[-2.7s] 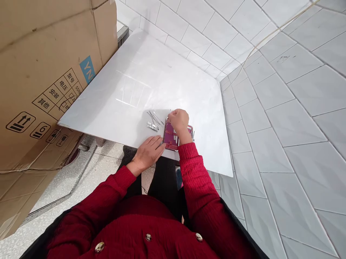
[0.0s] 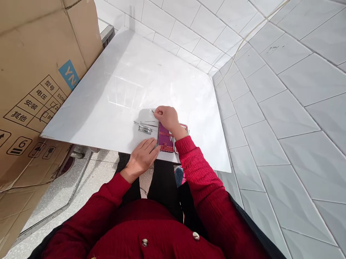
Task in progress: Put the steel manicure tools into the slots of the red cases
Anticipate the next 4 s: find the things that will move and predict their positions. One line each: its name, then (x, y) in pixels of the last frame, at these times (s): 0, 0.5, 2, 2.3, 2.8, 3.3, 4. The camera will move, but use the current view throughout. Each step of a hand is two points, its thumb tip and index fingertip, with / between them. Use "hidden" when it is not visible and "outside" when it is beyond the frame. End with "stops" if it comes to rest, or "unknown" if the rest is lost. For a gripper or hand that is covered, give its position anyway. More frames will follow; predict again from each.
thin steel manicure pick: (154, 112) (156, 119) (149, 123) (149, 123) hidden hidden hidden
flat steel nail file: hidden hidden (169, 130) (169, 127) (145, 116) (147, 119) (147, 119)
right hand: (157, 114)/(156, 118) (159, 118)/(157, 122) (170, 128)/(171, 130) (169, 124)/(169, 129) (149, 118)/(148, 118) (171, 125)/(172, 130) (170, 127)/(169, 132)

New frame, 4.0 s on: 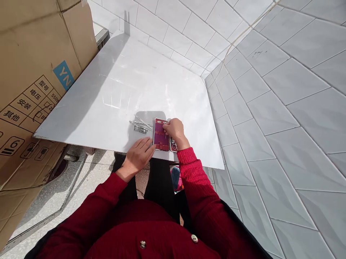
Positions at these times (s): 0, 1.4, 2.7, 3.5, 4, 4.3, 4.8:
steel cuticle nipper: hidden (177, 132) (177, 132) (179, 129) (186, 123) stops
small steel manicure tool: (164, 127) (188, 119) (186, 121) hidden hidden hidden hidden
left hand: (152, 150)/(157, 146) (153, 150)/(158, 145) (170, 119)/(169, 122) (170, 120)/(169, 123) stops
right hand: (165, 127)/(164, 132) (185, 120)/(183, 122) (190, 121)/(189, 123) (183, 123)/(187, 127) (197, 120)/(199, 123) (193, 118)/(193, 122) (173, 136)/(179, 143)

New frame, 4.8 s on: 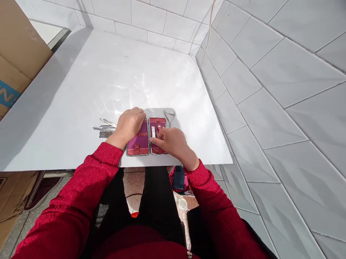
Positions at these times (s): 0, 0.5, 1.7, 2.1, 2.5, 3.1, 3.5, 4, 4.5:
large steel nail clipper: (154, 133) (164, 140) (175, 127) (175, 127) hidden hidden hidden hidden hidden
small steel scissors: (159, 143) (159, 143) (159, 145) (159, 153) (177, 143) (177, 128) hidden hidden hidden
slim steel cuticle pusher: (166, 134) (166, 134) (166, 134) (166, 134) (166, 134) (166, 134) (165, 134) (162, 131) (164, 126)
right hand: (152, 137)/(161, 144) (168, 145)/(175, 150) (168, 147)/(165, 150) (167, 155)/(166, 158) (181, 148)/(181, 149) (176, 126)/(174, 128) (164, 130)/(166, 134) (160, 127)/(163, 127) (163, 120)/(162, 124)

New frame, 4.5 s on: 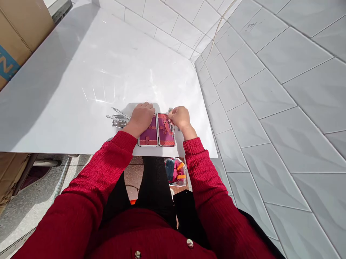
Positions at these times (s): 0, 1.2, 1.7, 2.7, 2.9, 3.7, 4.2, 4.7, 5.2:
slim steel cuticle pusher: (170, 122) (176, 115) (176, 112) hidden hidden hidden (173, 111) stops
left hand: (152, 113)/(152, 116) (153, 111)/(154, 116) (153, 109)/(156, 109) (145, 168)/(156, 161) (141, 177)/(151, 171) (114, 146)/(119, 140) (121, 133)/(122, 126) (119, 134)/(123, 130) (124, 142)/(130, 137)
right hand: (169, 116)/(169, 120) (175, 117)/(175, 121) (178, 107)/(177, 111) (177, 122)/(174, 118) (180, 121)/(178, 118) (178, 124)/(173, 122) (139, 122)/(137, 128) (131, 120)/(130, 126) (125, 119)/(124, 125)

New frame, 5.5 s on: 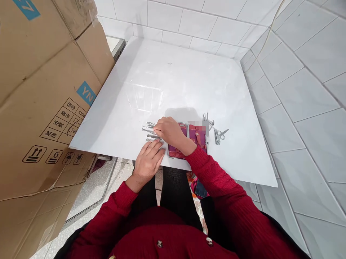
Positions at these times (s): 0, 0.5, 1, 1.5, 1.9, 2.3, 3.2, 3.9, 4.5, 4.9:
left hand: (162, 156)/(167, 151) (159, 153)/(163, 147) (157, 151)/(162, 143) (156, 152)/(162, 145) (156, 152)/(161, 145) (154, 153)/(159, 144) (149, 153)/(153, 147) (149, 153)/(153, 146) (150, 150)/(154, 143) (158, 146)/(158, 138)
right hand: (156, 130)/(157, 136) (155, 130)/(154, 134) (155, 128)/(157, 135) (150, 130)/(150, 129) (151, 128)/(150, 130) (155, 128)/(153, 131) (164, 138)/(163, 140) (155, 130)/(156, 133) (160, 126)/(161, 132) (161, 127)/(162, 131)

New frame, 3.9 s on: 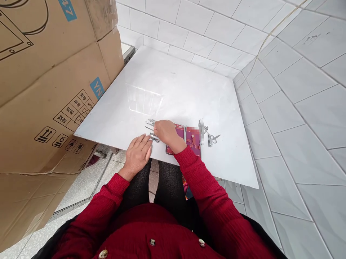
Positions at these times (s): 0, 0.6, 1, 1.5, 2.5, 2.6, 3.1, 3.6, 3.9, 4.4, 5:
short thin steel pick: hidden (156, 122) (156, 122) (156, 121) (156, 122) (156, 121) (156, 121) (158, 118) (159, 113) (172, 124) (172, 126)
left hand: (149, 147)/(154, 142) (151, 144)/(155, 138) (159, 141)/(159, 134) (158, 141)/(158, 135) (157, 141)/(157, 135) (157, 141)/(157, 135) (157, 141)/(157, 135) (157, 141)/(157, 135) (157, 141)/(159, 135) (163, 154)/(169, 150) (165, 157)/(171, 153)
right hand: (157, 128)/(157, 131) (162, 124)/(162, 130) (162, 125)/(162, 130) (162, 126)/(161, 130) (160, 124)/(159, 128) (161, 122)/(161, 127) (160, 123)/(161, 127) (162, 120)/(162, 121) (163, 120)/(159, 115) (173, 128)/(169, 118) (174, 128)/(171, 120)

